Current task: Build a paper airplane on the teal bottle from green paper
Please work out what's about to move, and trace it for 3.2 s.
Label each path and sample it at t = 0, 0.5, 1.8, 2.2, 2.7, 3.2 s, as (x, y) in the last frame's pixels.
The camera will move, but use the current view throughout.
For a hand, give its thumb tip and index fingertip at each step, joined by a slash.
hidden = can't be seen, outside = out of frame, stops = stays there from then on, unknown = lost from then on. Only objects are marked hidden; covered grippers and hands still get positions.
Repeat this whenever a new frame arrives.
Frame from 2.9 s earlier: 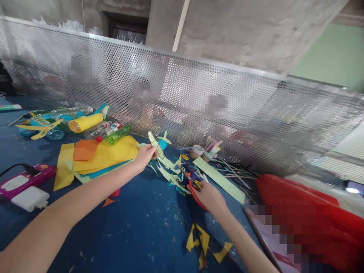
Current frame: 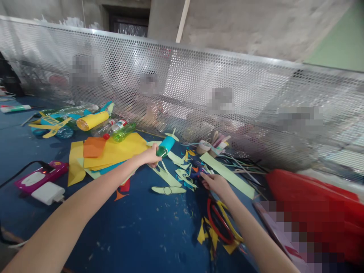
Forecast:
dark blue hot glue gun: (198, 172) (199, 168) (181, 177) (179, 179) (176, 179) (175, 180)
left hand: (163, 160)/(160, 151) (163, 155)/(166, 154) (167, 152)/(175, 154) stops
right hand: (201, 172)/(203, 182) (195, 168)/(201, 175) (176, 184)/(174, 183) (174, 185)/(176, 187) (173, 184)/(176, 187) (172, 184)/(175, 190)

